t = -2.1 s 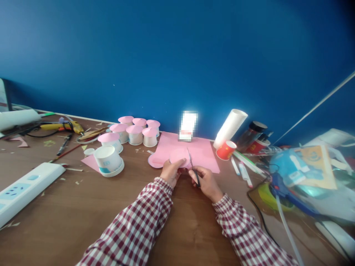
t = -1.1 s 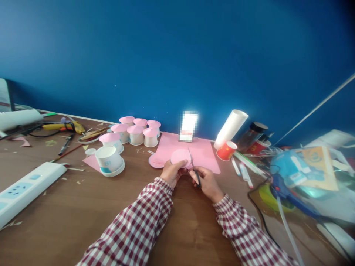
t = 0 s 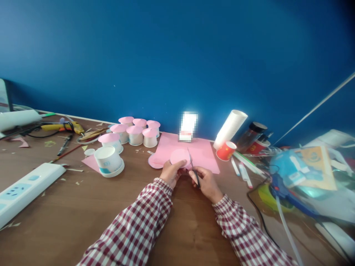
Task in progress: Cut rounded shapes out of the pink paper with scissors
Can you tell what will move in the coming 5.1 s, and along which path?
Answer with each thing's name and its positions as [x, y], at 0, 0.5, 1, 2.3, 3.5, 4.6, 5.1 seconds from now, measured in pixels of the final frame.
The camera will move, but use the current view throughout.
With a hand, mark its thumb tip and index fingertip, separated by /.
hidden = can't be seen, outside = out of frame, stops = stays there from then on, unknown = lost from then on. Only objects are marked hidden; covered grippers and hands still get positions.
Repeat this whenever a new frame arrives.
right hand: [189, 172]/[189, 175] [189, 172]/[189, 176] [189, 173]/[191, 178] [189, 173]/[189, 174] [190, 171]/[190, 175] [192, 168]/[198, 164] [192, 169]/[188, 166]

